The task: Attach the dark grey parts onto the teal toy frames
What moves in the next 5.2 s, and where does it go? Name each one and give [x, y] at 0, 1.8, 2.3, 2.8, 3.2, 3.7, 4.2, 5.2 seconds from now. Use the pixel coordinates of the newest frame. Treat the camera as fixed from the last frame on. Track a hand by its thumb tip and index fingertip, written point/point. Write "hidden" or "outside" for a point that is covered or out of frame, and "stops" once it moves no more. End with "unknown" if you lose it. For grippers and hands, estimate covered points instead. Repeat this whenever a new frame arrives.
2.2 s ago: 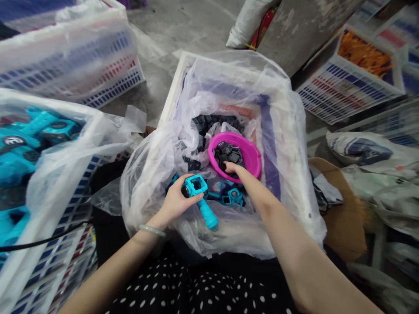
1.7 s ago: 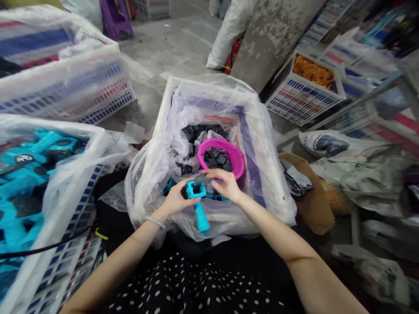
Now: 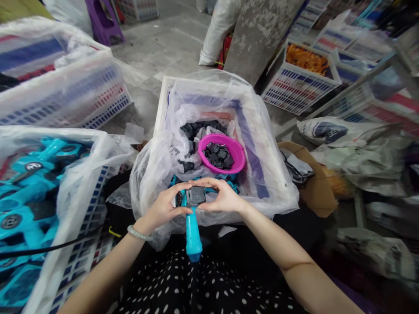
teal toy frame: [191, 215] hidden [182, 199] [188, 193] [188, 188] hidden hidden hidden
teal toy frame: hidden hidden hidden hidden hidden hidden [191, 183] [177, 192]
dark grey plastic housing: hidden [205, 175] [197, 185] [203, 184] [188, 189] hidden hidden hidden
right hand: [198, 211]/[192, 184] [192, 197]/[199, 180] [191, 201]/[203, 177] [190, 197]/[191, 173] [189, 211]/[188, 165] unknown

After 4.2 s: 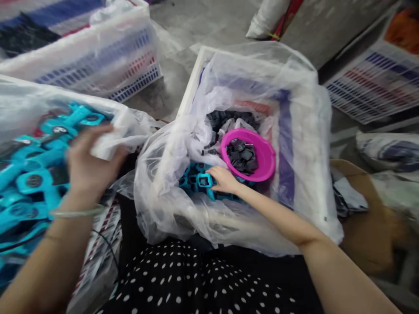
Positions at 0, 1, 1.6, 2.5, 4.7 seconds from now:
teal toy frame: [205, 182] [188, 197] [212, 219] [207, 220] [200, 215]
dark grey plastic housing: hidden [210, 143] [227, 195] [218, 200] hidden
left hand: [165, 164]/[156, 141] [196, 194]/[188, 167] [221, 217]/[216, 177] [215, 218]/[217, 185] [195, 177]/[196, 186]
right hand: [207, 186]/[205, 175] [209, 141]/[210, 139] [226, 211]/[222, 179] [218, 218]/[219, 189] [206, 224]/[222, 197]

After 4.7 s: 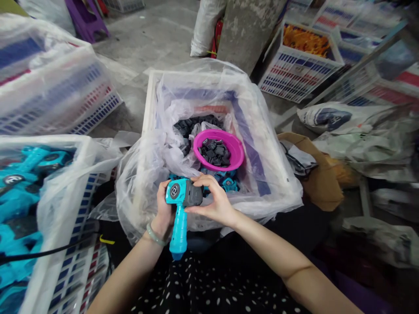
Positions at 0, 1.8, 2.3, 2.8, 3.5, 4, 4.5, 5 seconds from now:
teal toy frame: hidden hidden hidden [194, 179] [199, 206] [164, 203] [173, 199] [184, 187]
dark grey plastic housing: hidden hidden hidden [191, 137] [204, 188] [193, 186] [193, 185] [184, 182]

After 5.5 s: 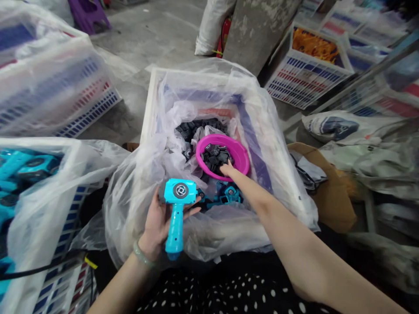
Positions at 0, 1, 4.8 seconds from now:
teal toy frame: [177, 208] [194, 224] hidden
left hand: [165, 186]/[184, 183] [181, 196]/[195, 194] [159, 195]/[172, 183]

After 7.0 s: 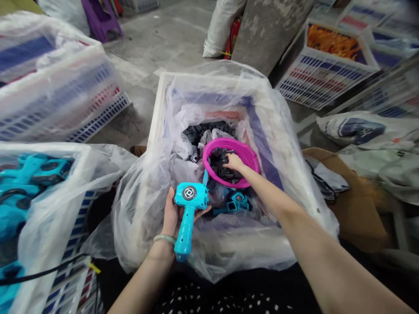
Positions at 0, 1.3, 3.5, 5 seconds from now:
teal toy frame: [189, 211] [202, 245] hidden hidden
teal toy frame: hidden hidden [225, 202] [213, 209]
left hand: [174, 187]/[192, 185] [204, 229]/[191, 199] [180, 196]/[171, 179] [218, 208]/[207, 189]
right hand: [221, 162]/[224, 157] [201, 255]/[204, 224] [233, 206]/[223, 189] [224, 175]/[223, 172]

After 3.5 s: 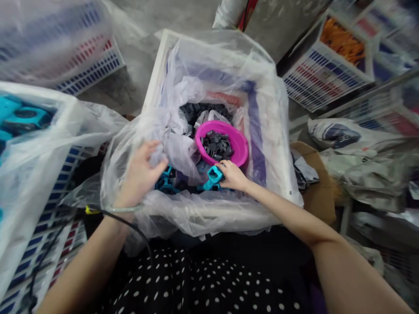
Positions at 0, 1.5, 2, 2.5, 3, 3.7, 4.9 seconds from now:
teal toy frame: [213, 178] [201, 179] [204, 186] [200, 201] [198, 210] [170, 176] [180, 201]
small dark grey cap: hidden hidden [209, 168] [211, 185] [206, 189] [153, 164] hidden
left hand: [173, 160]/[165, 143] [206, 178]/[198, 161] [210, 184]/[204, 164] [208, 199]/[205, 169] [203, 206]/[201, 176] [150, 152]/[167, 157] unknown
right hand: [219, 182]/[213, 166] [217, 151]/[215, 149] [211, 159]/[208, 157] [204, 206]/[205, 171] [204, 205]/[199, 175] unknown

